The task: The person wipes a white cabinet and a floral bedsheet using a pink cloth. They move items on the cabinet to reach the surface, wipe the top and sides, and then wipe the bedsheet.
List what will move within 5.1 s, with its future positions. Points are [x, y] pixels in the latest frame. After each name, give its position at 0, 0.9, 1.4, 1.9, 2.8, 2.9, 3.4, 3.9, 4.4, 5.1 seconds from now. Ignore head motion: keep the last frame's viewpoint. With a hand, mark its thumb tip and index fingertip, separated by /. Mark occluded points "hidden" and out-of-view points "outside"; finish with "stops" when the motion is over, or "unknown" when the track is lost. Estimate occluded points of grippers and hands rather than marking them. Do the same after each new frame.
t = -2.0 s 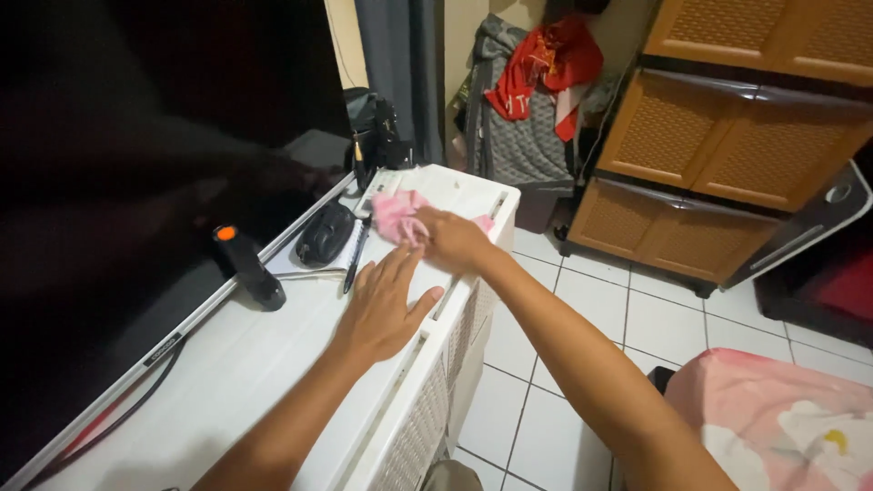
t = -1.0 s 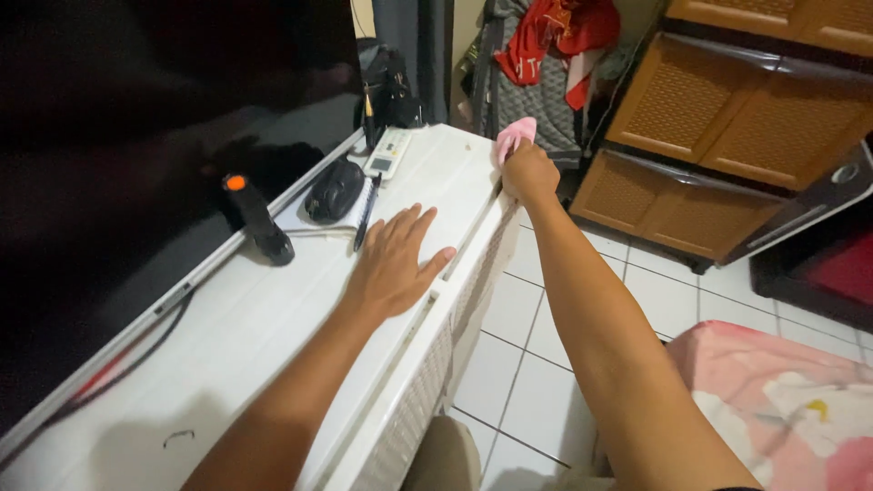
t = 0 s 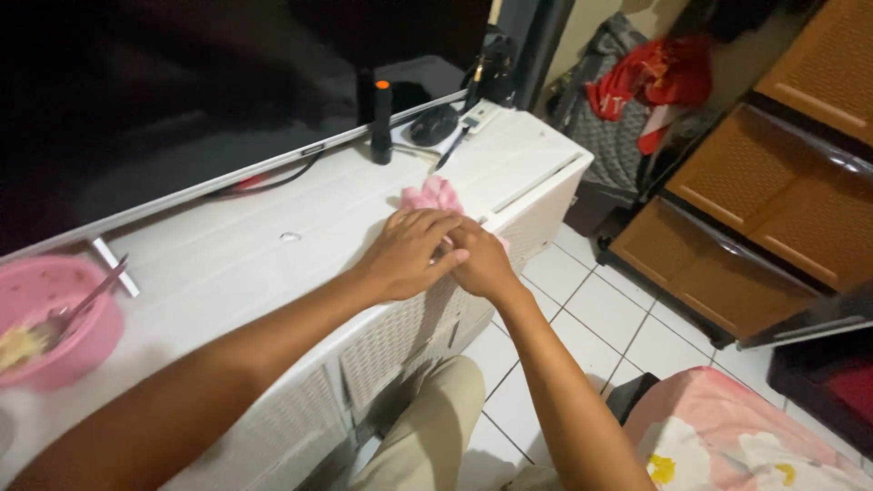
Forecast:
pink cloth: [432, 198] [356, 208] [347, 211] [340, 227] [196, 300] [196, 299] [187, 326] [137, 405] [79, 458] [214, 448]
small thin black band: [289, 236] [289, 236] [298, 239] [268, 250] hidden hidden hidden hidden hidden hidden
left hand: [464, 255]/[462, 221] [303, 295]/[291, 263] [274, 241]/[274, 252] [234, 258]/[239, 274] [37, 312]/[48, 304] [38, 314]/[53, 308] [27, 393]/[68, 379] outside outside outside
right hand: [435, 241]/[432, 226] [350, 243]/[344, 220] [339, 251]/[333, 227] [314, 256]/[324, 219] [226, 335]/[197, 312] [227, 334]/[199, 312] [238, 367]/[207, 347] [164, 444]/[157, 416] outside/[105, 466] [258, 452]/[229, 444]

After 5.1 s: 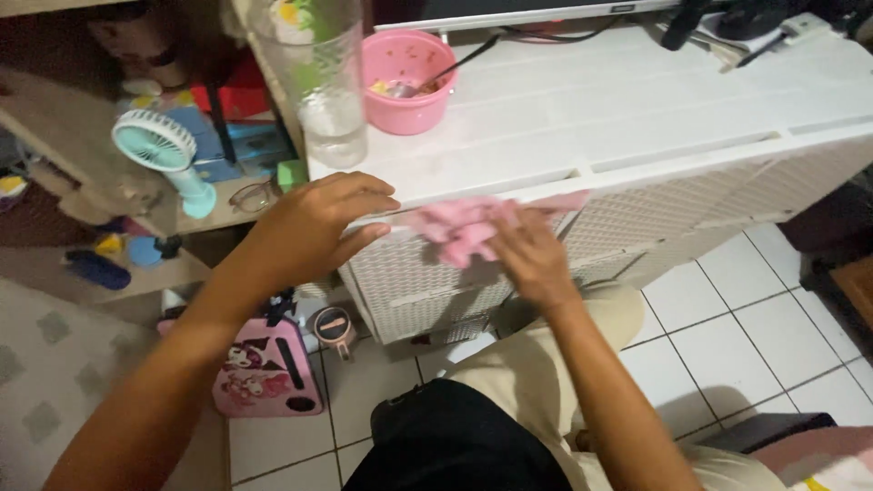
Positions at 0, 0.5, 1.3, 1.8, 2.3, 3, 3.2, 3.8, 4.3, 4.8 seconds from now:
pink cloth: [467, 226] [552, 141] [832, 181] [792, 185] [827, 171] [830, 210] outside outside outside [864, 411]
left hand: [385, 230]/[393, 212] [557, 212]/[570, 171] [796, 164]/[800, 142] [862, 158]/[867, 138] [872, 156]/outside [843, 164]/[861, 143] [813, 177]/[846, 149] [860, 326]/outside outside [747, 407]/[753, 404]
right hand: [493, 245]/[479, 228] [570, 181]/[562, 170] [833, 203]/[839, 191] [743, 188]/[770, 172] [773, 172]/[794, 157] [825, 226]/[844, 211] outside outside outside [859, 431]/[858, 415]

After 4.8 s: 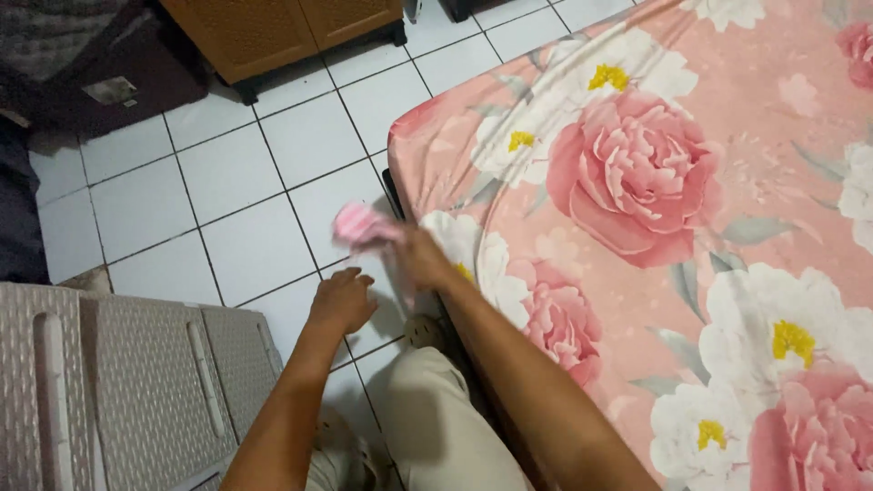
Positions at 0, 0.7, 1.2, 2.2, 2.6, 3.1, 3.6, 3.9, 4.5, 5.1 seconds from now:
pink cloth: [366, 228] [495, 157] [601, 127] [593, 72] [430, 78] [724, 135] [643, 176] [419, 236] [678, 295] [536, 308]
left hand: [379, 301]/[375, 281] [487, 314]/[477, 248] [503, 313]/[480, 224] [495, 316]/[477, 224] [495, 318]/[474, 227] [501, 312]/[477, 224] [504, 315]/[476, 225] [498, 297]/[473, 281] [422, 301]/[407, 266] [443, 336]/[437, 292]
right hand: [388, 240]/[371, 231] [471, 166]/[475, 168] [645, 122]/[659, 117] [642, 72]/[651, 58] [443, 85]/[425, 90] [737, 160]/[745, 163] [606, 193]/[622, 190] [450, 202]/[436, 202] [647, 305]/[652, 288] [577, 319]/[585, 302]

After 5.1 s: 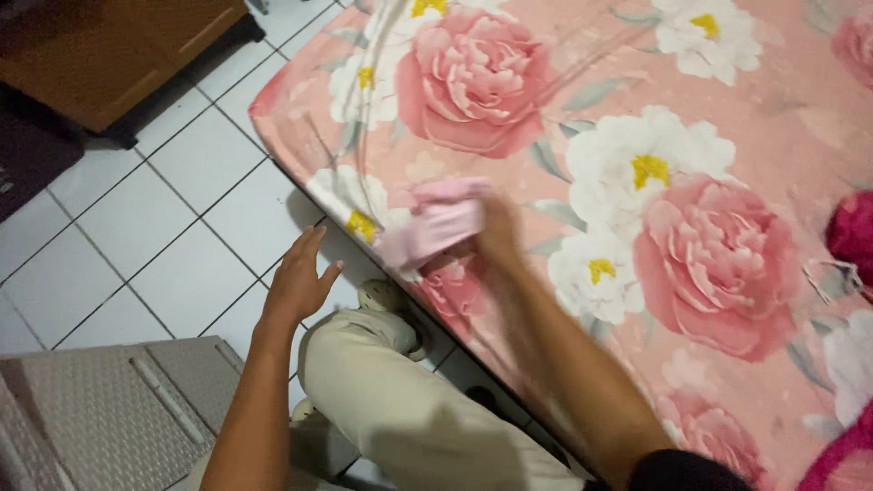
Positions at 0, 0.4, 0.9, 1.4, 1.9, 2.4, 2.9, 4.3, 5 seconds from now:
pink cloth: [436, 222] [584, 236] [416, 234] [616, 295] [416, 255] [716, 212] [385, 216] [4, 361] outside
left hand: [339, 263]/[324, 231] [392, 261]/[378, 228] [379, 276]/[363, 240] [460, 290]/[452, 253] [411, 278]/[393, 245] [465, 295]/[456, 265] [416, 275]/[404, 270] outside outside
right hand: [473, 217]/[475, 201] [587, 255]/[598, 259] [452, 252]/[452, 235] [583, 319]/[600, 296] [435, 264]/[442, 235] [682, 238]/[712, 237] [400, 236]/[400, 227] [57, 380]/[49, 363] outside

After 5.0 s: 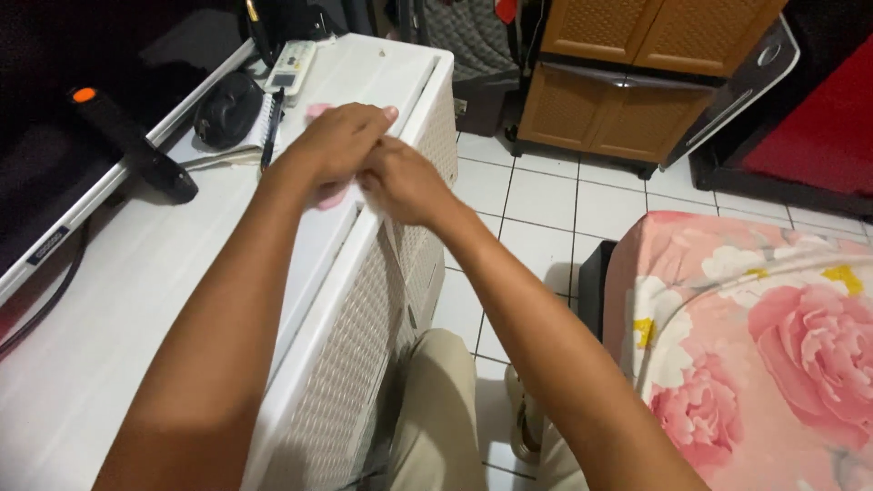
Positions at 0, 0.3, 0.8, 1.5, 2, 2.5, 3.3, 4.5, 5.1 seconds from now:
pink cloth: [325, 153] [372, 70] [411, 45] [403, 192] [448, 91] [400, 214] [454, 148] [413, 201] [445, 117]
left hand: [392, 108]/[382, 138] [396, 102]/[393, 72] [407, 108]/[393, 89] [418, 106]/[400, 95] [416, 104]/[397, 93] [414, 109]/[397, 91] [420, 105]/[401, 90] [417, 113]/[401, 88] [417, 115]/[399, 88]
right hand: [360, 171]/[349, 172] [379, 116]/[367, 87] [412, 59]/[403, 49] [383, 229]/[366, 221] [431, 79]/[435, 93] [382, 239]/[367, 262] [446, 135]/[440, 155] [398, 224]/[399, 194] [434, 124]/[434, 110]

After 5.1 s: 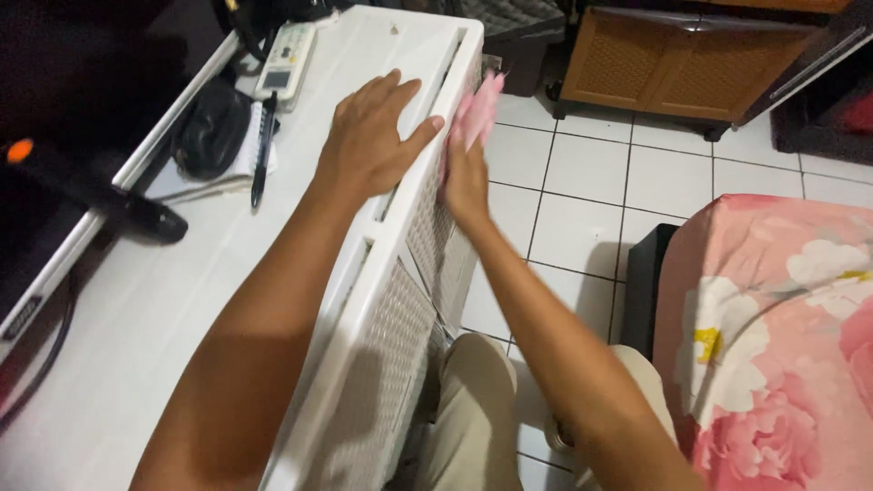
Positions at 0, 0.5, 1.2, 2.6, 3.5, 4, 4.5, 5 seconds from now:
pink cloth: [475, 116] [429, 247] [346, 451] outside [372, 475] [441, 286] [397, 457] [403, 442]
left hand: [438, 121]/[417, 82] [402, 218]/[375, 171] [380, 343]/[382, 269] unknown
right hand: [460, 130]/[460, 104] [420, 280]/[419, 237] [352, 466]/[335, 452] outside outside [433, 313]/[427, 307] [380, 468]/[374, 472] [360, 487]/[346, 490]

